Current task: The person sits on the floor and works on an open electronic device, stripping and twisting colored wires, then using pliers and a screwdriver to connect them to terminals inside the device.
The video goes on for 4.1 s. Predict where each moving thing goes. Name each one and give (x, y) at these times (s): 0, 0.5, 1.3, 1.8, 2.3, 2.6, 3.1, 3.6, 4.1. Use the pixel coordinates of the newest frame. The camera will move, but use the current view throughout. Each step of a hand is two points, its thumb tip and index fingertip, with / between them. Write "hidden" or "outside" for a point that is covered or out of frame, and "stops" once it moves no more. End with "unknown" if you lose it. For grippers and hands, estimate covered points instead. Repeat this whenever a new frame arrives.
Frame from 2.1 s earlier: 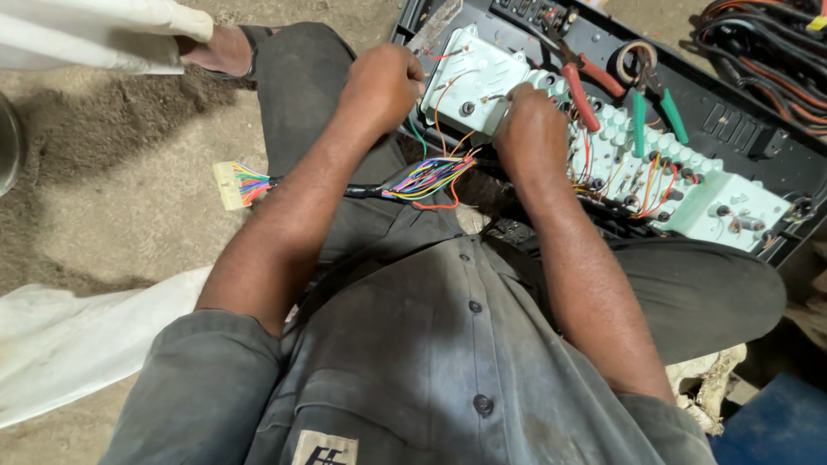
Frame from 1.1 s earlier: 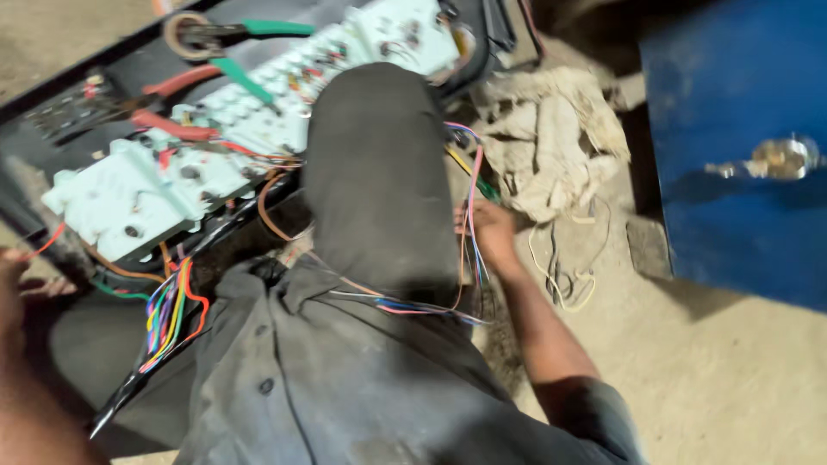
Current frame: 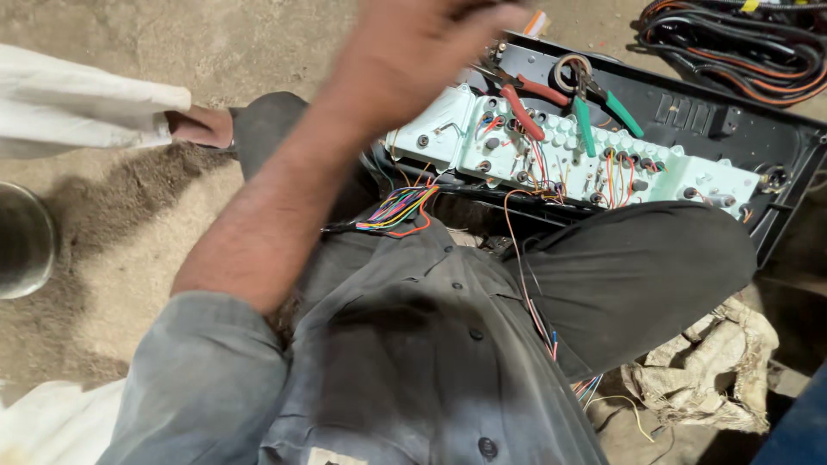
yellow-sleeved screwdriver shaft: hidden hidden (279, 90) (465, 238) (539, 432) (497, 358) (326, 165) (466, 150) (457, 209)
green screwdriver handle: hidden hidden hidden hidden hidden (650, 396) (387, 35) (545, 19) (543, 110)
red-handled pliers: (514, 89) (514, 89) (514, 89) (514, 89) (514, 89) (514, 89) (514, 91) (522, 103) (554, 185)
left hand: (508, 22)/(504, 20) (349, 20)/(358, 15) (293, 81)/(291, 91) (472, 253)/(481, 242) (527, 464)/(519, 430) (473, 378)/(485, 366) (333, 170)/(352, 149) (483, 124)/(481, 130) (486, 180)/(497, 144)
right hand: (734, 269)/(741, 264) outside (453, 168)/(450, 157) (578, 246)/(547, 193) (617, 438)/(641, 423) (665, 371)/(648, 361) (518, 111)/(542, 100) (593, 142)/(573, 147) (571, 212)/(574, 186)

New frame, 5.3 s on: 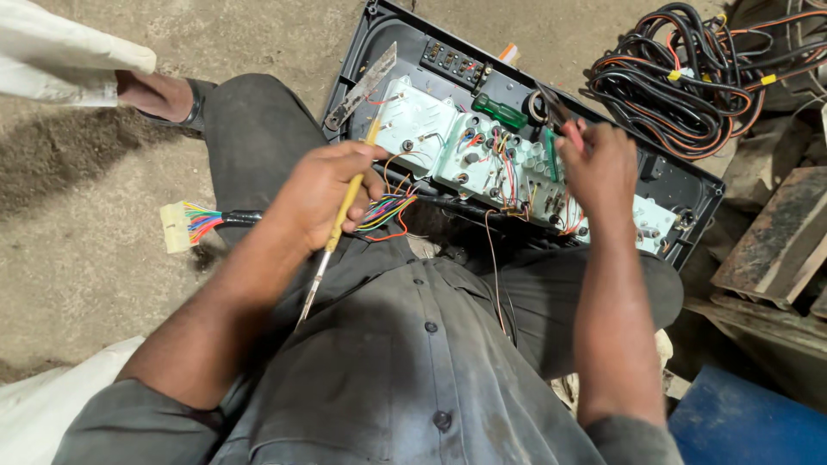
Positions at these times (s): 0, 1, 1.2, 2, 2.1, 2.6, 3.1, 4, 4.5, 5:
yellow-sleeved screwdriver shaft: (350, 196) (319, 123) (323, 114) (325, 95) (336, 106) (357, 109) (362, 92) (407, 99) (390, 89) hidden
green screwdriver handle: (500, 112) (490, 104) (494, 94) (502, 158) (494, 162) (459, 190) (476, 179) (398, 23) (368, 19) (391, 34)
red-handled pliers: (567, 127) (579, 140) stops
left hand: (367, 155)/(383, 157) (328, 107)/(316, 102) (333, 102)/(317, 93) (339, 88)/(311, 75) (356, 101)/(325, 85) (369, 107)/(362, 91) (366, 83)/(360, 68) (439, 83)/outside (394, 50)/outside (401, 70)/outside
right hand: (561, 144)/(584, 140) (493, 119)/(495, 94) (497, 103)/(502, 87) (490, 164)/(495, 145) (485, 169)/(487, 151) (470, 196)/(461, 178) (490, 193)/(496, 183) (423, 91)/(401, 79) (396, 119)/(386, 104) (389, 125)/(385, 110)

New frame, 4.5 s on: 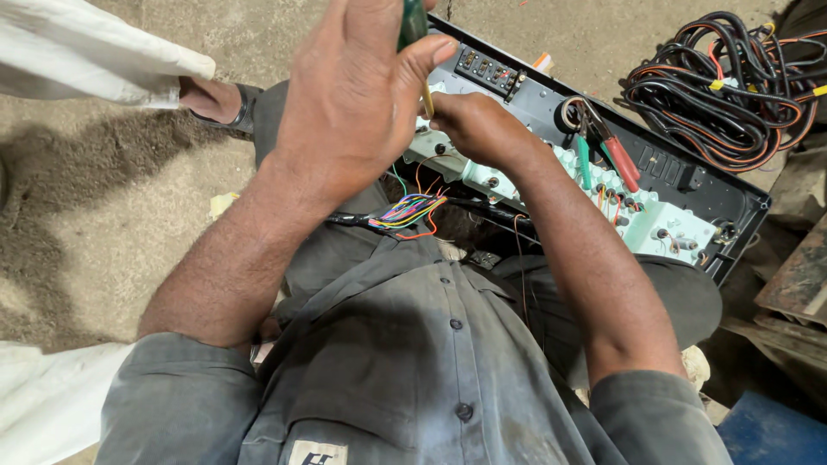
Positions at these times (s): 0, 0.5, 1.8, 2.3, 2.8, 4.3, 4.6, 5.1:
yellow-sleeved screwdriver shaft: (425, 93) hidden (422, 112) (418, 104) (414, 96) (392, 86) (394, 97) (389, 89)
green screwdriver handle: (412, 22) (432, 35) (421, 60) (389, 55) (381, 42) (347, 33) (322, 42) (336, 31)
left hand: (433, 53)/outside (437, 72)/outside (418, 94)/(440, 31) (432, 54)/(400, 2) (412, 86)/(403, 37) (415, 93)/(397, 73) (428, 88)/(407, 55) (412, 105)/(388, 84)
right hand: (428, 123)/(419, 109) (421, 129)/(417, 115) (419, 134)/(419, 126) (440, 124)/(434, 113) (491, 155)/(491, 142) (510, 177)/(511, 163) (535, 162)/(537, 151) (534, 162)/(536, 151)

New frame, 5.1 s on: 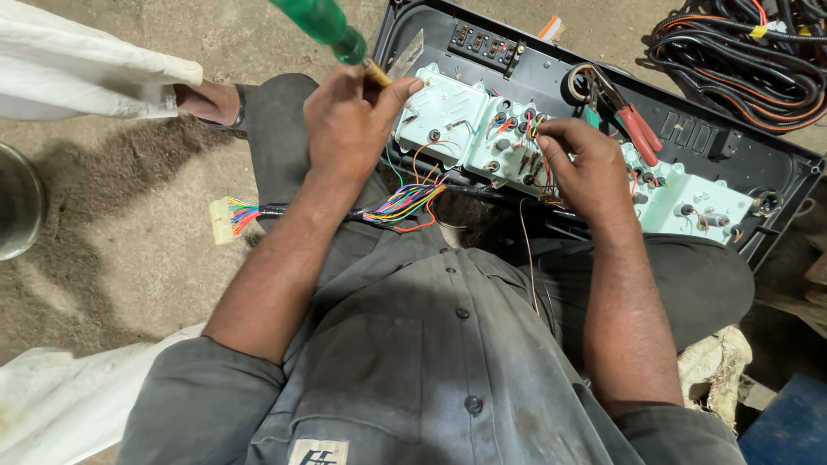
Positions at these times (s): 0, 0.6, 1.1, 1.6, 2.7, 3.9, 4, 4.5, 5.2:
yellow-sleeved screwdriver shaft: (380, 78) (373, 80) (377, 74) (369, 64) (375, 79) (393, 83) (406, 88) (431, 97) (659, 95)
green screwdriver handle: (319, 22) (269, 19) (312, 16) (297, 0) (279, 15) (289, 7) (313, 20) (350, 35) (553, 34)
left hand: (405, 92)/(379, 72) (404, 83)/(383, 74) (404, 86)/(380, 73) (407, 62)/(378, 49) (414, 86)/(388, 75) (417, 90)/(396, 88) (429, 98)/(410, 97) (451, 105)/(431, 102) (476, 121)/(471, 105)
right hand: (542, 141)/(544, 129) (538, 145)/(540, 133) (525, 151)/(527, 136) (523, 152)/(526, 138) (520, 155)/(523, 141) (517, 156)/(518, 142) (517, 156)/(518, 142) (515, 157)/(517, 143) (681, 123)/(684, 108)

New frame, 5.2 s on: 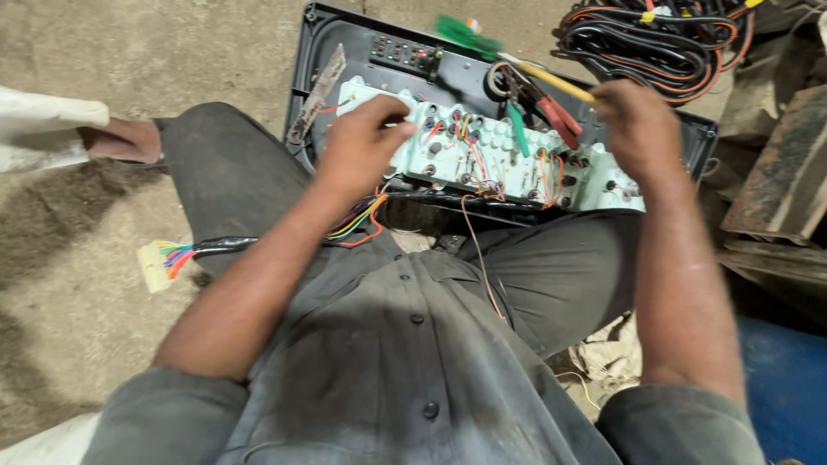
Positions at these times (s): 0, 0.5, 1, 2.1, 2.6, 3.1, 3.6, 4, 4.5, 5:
yellow-sleeved screwdriver shaft: (566, 87) (652, 147) (647, 156) stops
green screwdriver handle: (468, 37) (574, 100) stops
red-handled pliers: (549, 110) (549, 110) (549, 110) (544, 101) (526, 118) (431, 148) (423, 138) (420, 134) (414, 148) (406, 152)
left hand: (411, 127)/(404, 112) (261, 117)/(249, 104) (347, 133)/(344, 121) (411, 128)/(412, 122) (410, 127)/(419, 128) (411, 124)/(419, 124) (413, 126)/(418, 126) (413, 130)/(409, 138) (406, 134)/(411, 136) (404, 140)/(410, 141)
right hand: (598, 106)/(598, 92) (677, 165)/(678, 153) (574, 135)/(589, 113) (532, 115)/(554, 104) (517, 154)/(513, 138) (444, 185)/(453, 173) (437, 174)/(450, 162) (428, 167)/(446, 158) (405, 191)/(433, 180) (384, 197)/(415, 181)

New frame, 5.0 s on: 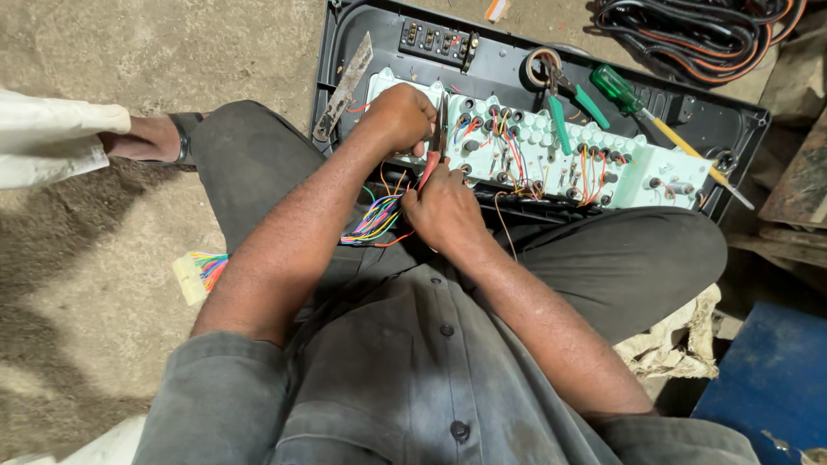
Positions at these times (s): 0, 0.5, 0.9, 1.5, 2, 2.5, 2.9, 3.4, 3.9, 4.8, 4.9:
red-handled pliers: (437, 149) (438, 143) (434, 141) (431, 141) (441, 144) (439, 141) (430, 140) (428, 142) (431, 149) (634, 109) (631, 101)
left hand: (427, 130)/(433, 130) (430, 128)/(432, 129) (427, 128)/(428, 130) (423, 128)/(427, 133) (431, 127)/(427, 127) (427, 129)/(423, 130) (424, 129)/(423, 134) (429, 121)/(422, 126) (426, 124)/(422, 127) (396, 79)/(393, 79) (371, 93)/(364, 96)
right hand: (408, 191)/(439, 173) (418, 188)/(443, 172) (414, 189)/(439, 170) (407, 189)/(435, 174) (433, 183)/(428, 179) (433, 183)/(429, 180) (417, 186)/(435, 175) (426, 181)/(428, 177) (437, 187)/(420, 172) (638, 124)/(651, 130) (631, 120)/(650, 112)

